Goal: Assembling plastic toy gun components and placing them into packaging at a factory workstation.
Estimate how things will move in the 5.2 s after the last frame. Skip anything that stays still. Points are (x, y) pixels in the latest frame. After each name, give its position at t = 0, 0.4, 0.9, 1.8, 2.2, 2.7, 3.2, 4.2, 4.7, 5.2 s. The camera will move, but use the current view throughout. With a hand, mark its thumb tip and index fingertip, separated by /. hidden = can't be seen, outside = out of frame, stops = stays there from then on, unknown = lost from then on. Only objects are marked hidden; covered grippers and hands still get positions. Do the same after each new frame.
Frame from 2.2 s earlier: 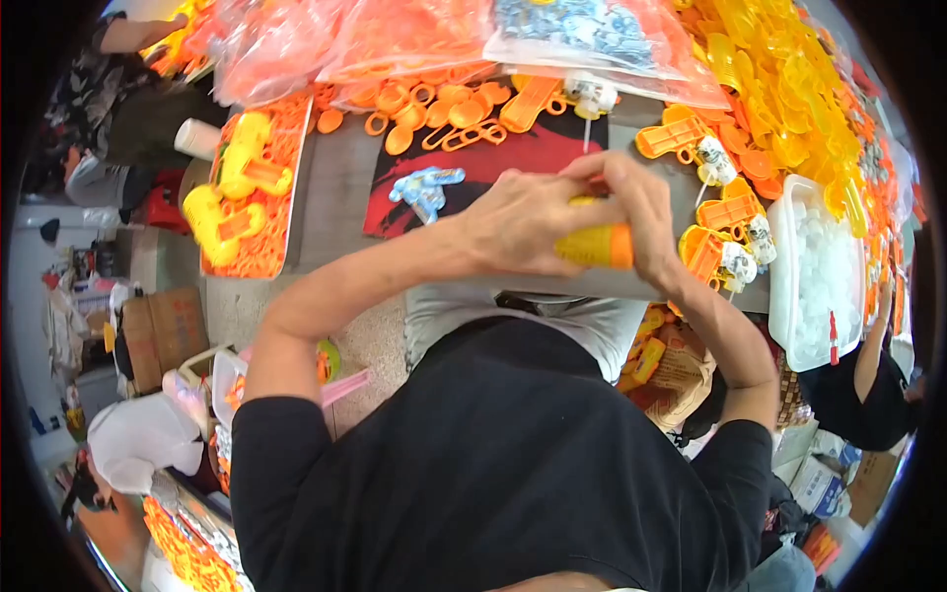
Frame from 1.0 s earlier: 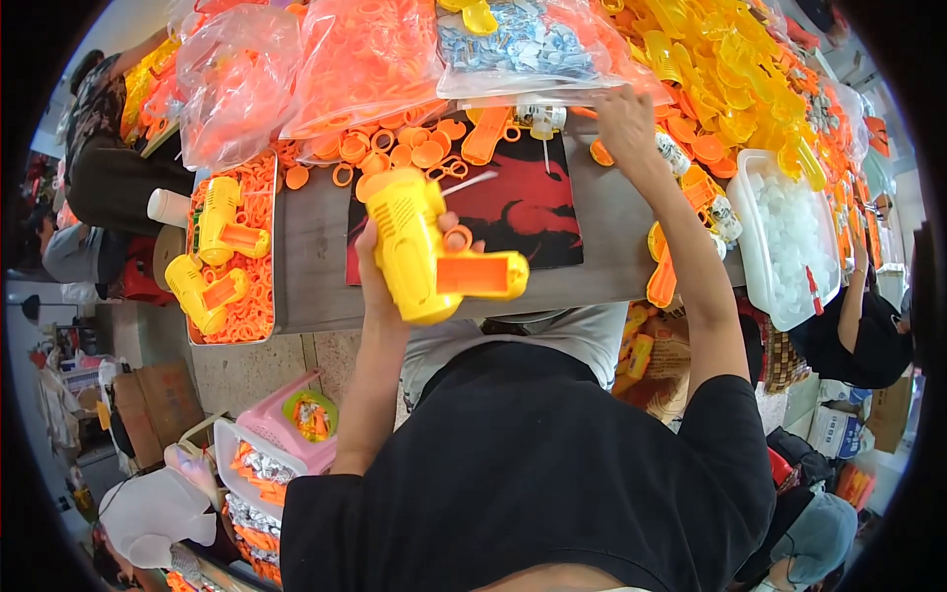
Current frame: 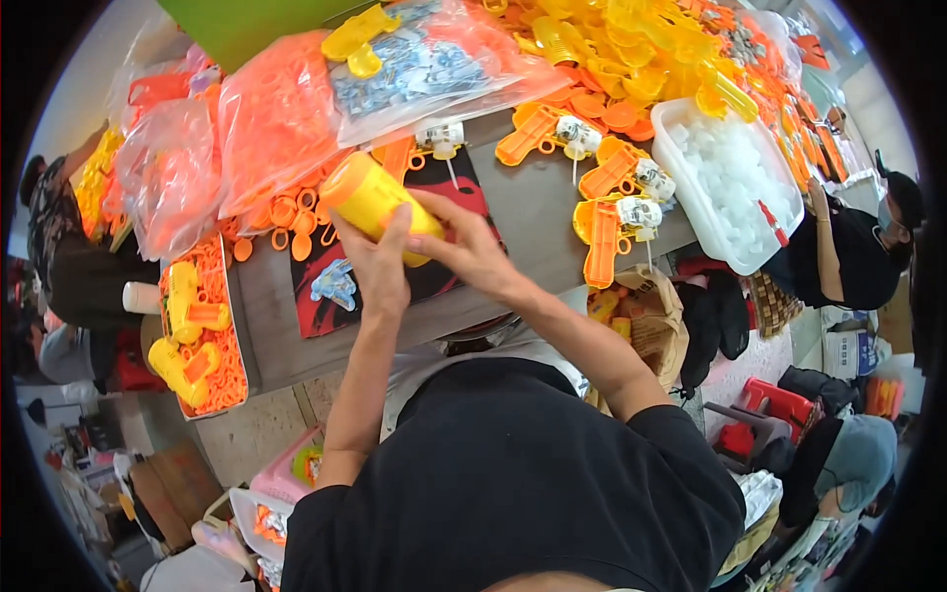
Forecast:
yellow toy gun: (382, 207) (417, 225) (416, 235) (433, 243) (432, 244) (467, 266) (299, 346) (390, 279) (392, 282) (418, 291)
left hand: (402, 206)/(354, 183) (405, 252)/(377, 197) (431, 267)/(390, 215) (456, 262)/(432, 196) (455, 267)/(436, 202) (481, 287)/(471, 234) (322, 350)/(258, 329) (408, 297)/(358, 231) (409, 297)/(363, 234) (436, 320)/(397, 256)
right hand: (407, 246)/(407, 200) (427, 247)/(431, 207) (581, 106)/(585, 102) (444, 208)/(436, 193) (453, 262)/(432, 196) (427, 222)/(433, 231) (318, 256)/(310, 244) (409, 184)/(366, 212) (459, 165)/(393, 196) (438, 195)/(409, 244)

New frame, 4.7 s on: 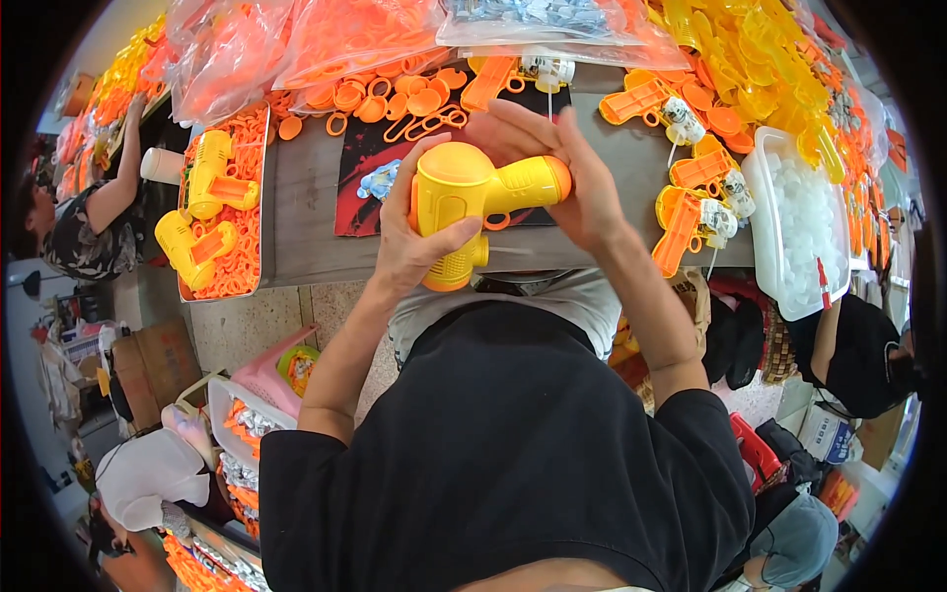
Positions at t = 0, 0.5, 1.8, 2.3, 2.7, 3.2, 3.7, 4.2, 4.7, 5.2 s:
yellow toy gun: (466, 200) (497, 218) (364, 195) (467, 169) (489, 151) (500, 156) (542, 150) (495, 178) (472, 182) (467, 191)
small orange ring: hidden hidden (428, 125) (503, 139) (518, 148) hidden hidden hidden hidden hidden
orange oval trim loop: (401, 129) (401, 129) (401, 129) (401, 129) (401, 129) (401, 129) (401, 129) (401, 129) (452, 141) hidden
left hand: (483, 221)/(446, 139) (505, 255)/(491, 172) (378, 181)/(337, 152) (469, 159)/(446, 108) (525, 158)/(457, 87) (525, 158)/(469, 93) (574, 151)/(528, 84) (397, 132)/(382, 131) (425, 150)/(420, 142) (472, 174)/(464, 154)
right hand: (585, 102)/(495, 108) (552, 124)/(496, 165) (430, 145)/(431, 91) (515, 128)/(512, 133) (523, 145)/(527, 130) (541, 141)/(505, 124) (572, 145)/(541, 132) (544, 156)/(557, 135) (477, 143)/(479, 123) (480, 167)/(487, 162)

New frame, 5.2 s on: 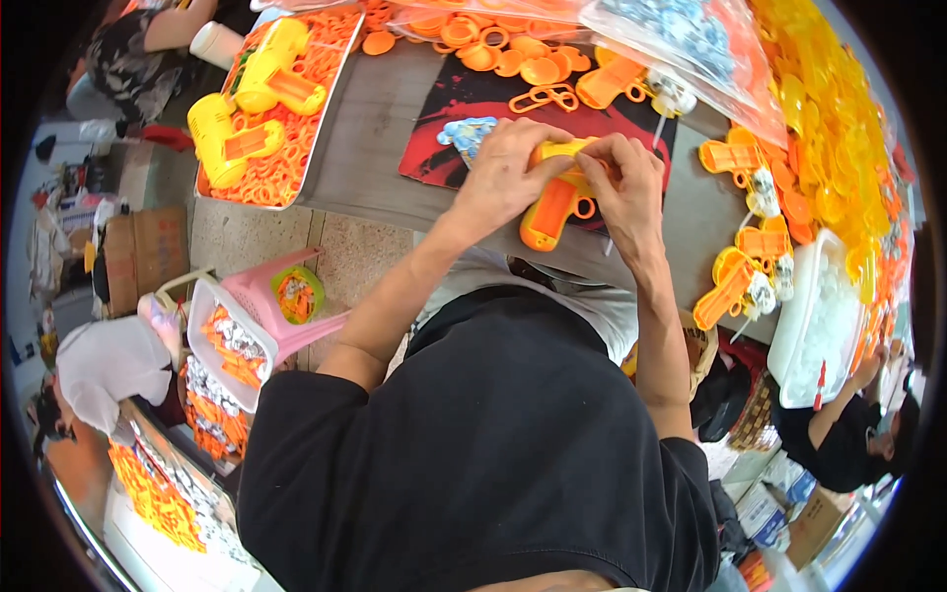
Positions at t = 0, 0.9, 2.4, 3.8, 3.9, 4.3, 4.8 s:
yellow toy gun: (556, 178) (565, 173) (576, 174) (568, 169) (560, 164) (604, 173) (588, 175)
small blue label: hidden (508, 109) (577, 164) (590, 163) hidden hidden hidden
left hand: (568, 162)/(565, 140) (505, 119)/(501, 107) (555, 171)/(561, 148) (535, 168)/(541, 105) (561, 169)/(566, 103) (600, 149)/(599, 118) (513, 89)/(508, 84)
right hand: (579, 160)/(588, 157) (579, 155)/(592, 142) (602, 168)/(615, 166) (587, 198)/(589, 130) (583, 192)/(586, 129) (630, 156)/(619, 137) (609, 140)/(614, 116)

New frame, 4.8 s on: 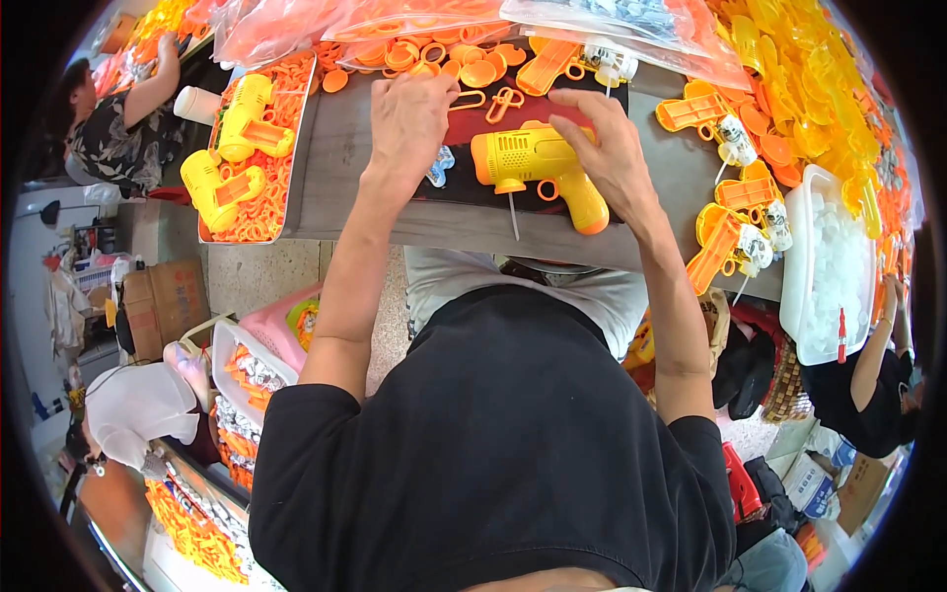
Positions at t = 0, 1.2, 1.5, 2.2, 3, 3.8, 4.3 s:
yellow toy gun: (542, 163) (530, 161) (529, 161) (531, 162) (563, 159) stops
small blue label: hidden (434, 132) (436, 130) (435, 101) (622, 152) (564, 148) (560, 149)
left hand: (457, 97)/(453, 94) (435, 112)/(430, 98) (450, 123)/(439, 115) (420, 98)/(416, 98) (547, 158)/(543, 130) (544, 162)/(542, 141) (545, 166)/(544, 145)
right hand: (554, 124)/(555, 100) (561, 138)/(553, 129) (561, 139)/(554, 131) (545, 131)/(545, 119) (643, 154)/(646, 155) (587, 151)/(591, 138) (594, 140)/(581, 122)

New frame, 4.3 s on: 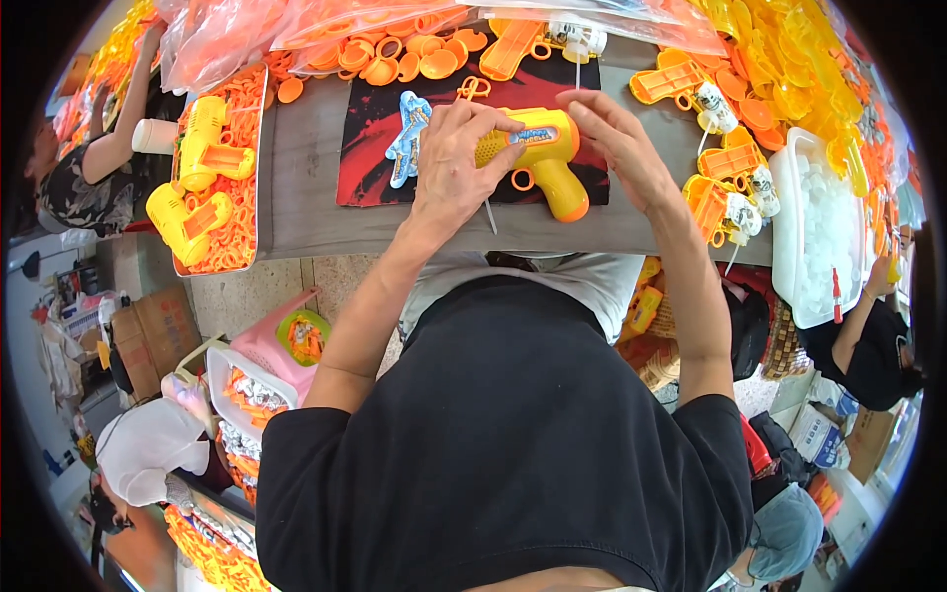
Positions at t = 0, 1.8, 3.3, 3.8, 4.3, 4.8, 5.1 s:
half-assembled toy gun with white motor: (716, 209) hidden hidden (680, 342) (607, 155) (592, 139) (583, 149)
left hand: (518, 155)/(515, 132) (495, 83)/(504, 45) (623, 247)/(629, 170) (613, 227)/(649, 174) (576, 163)/(588, 132) (640, 109)/(630, 74) (645, 133)/(639, 93)
right hand: (568, 123)/(552, 104) (593, 275)/(597, 277) (569, 270)/(569, 272) (698, 344)/(721, 335) (617, 201)/(633, 161) (688, 218)/(694, 192) (646, 176)/(659, 159)

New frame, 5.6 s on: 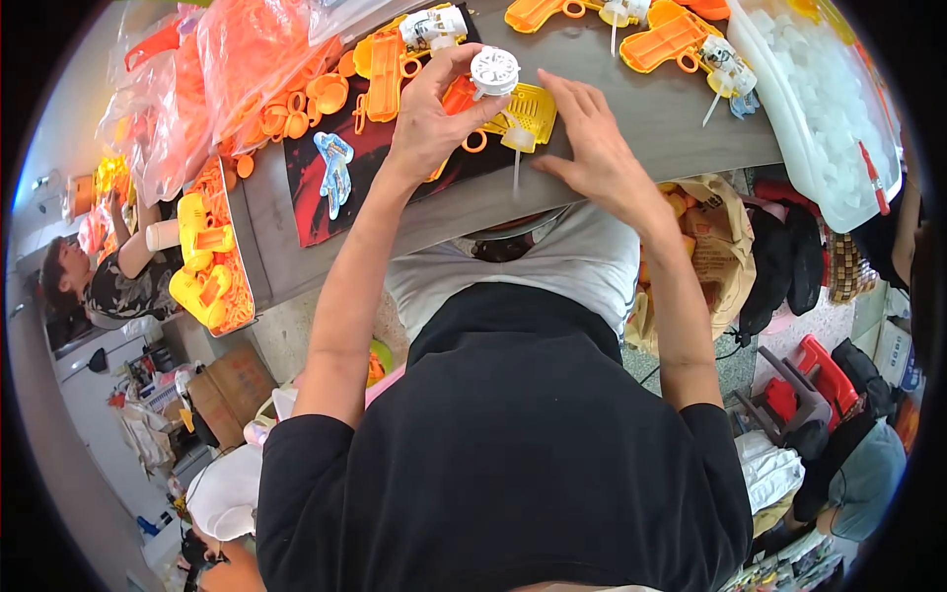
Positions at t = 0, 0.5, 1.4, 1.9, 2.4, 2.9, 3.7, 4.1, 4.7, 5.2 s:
half-assembled toy gun with white motor: (488, 112) (469, 115) (456, 108) (457, 106) (456, 99) (465, 103) (456, 111) (457, 112) (442, 110) (440, 124)
left hand: (506, 101)/(487, 55) (468, 101)/(476, 53) (445, 101)/(461, 59) (442, 97)/(458, 53) (444, 94)/(458, 50) (446, 95)/(479, 51) (449, 143)/(454, 119) (462, 155)/(476, 123) (469, 159)/(463, 102) (464, 172)/(456, 115)
right hand: (548, 152)/(539, 74) (516, 131)/(510, 64) (494, 128)/(495, 54) (486, 125)/(492, 50) (481, 117)/(487, 47) (486, 125)/(486, 51) (481, 104)/(486, 57) (489, 108)/(482, 75) (504, 94)/(493, 57) outside

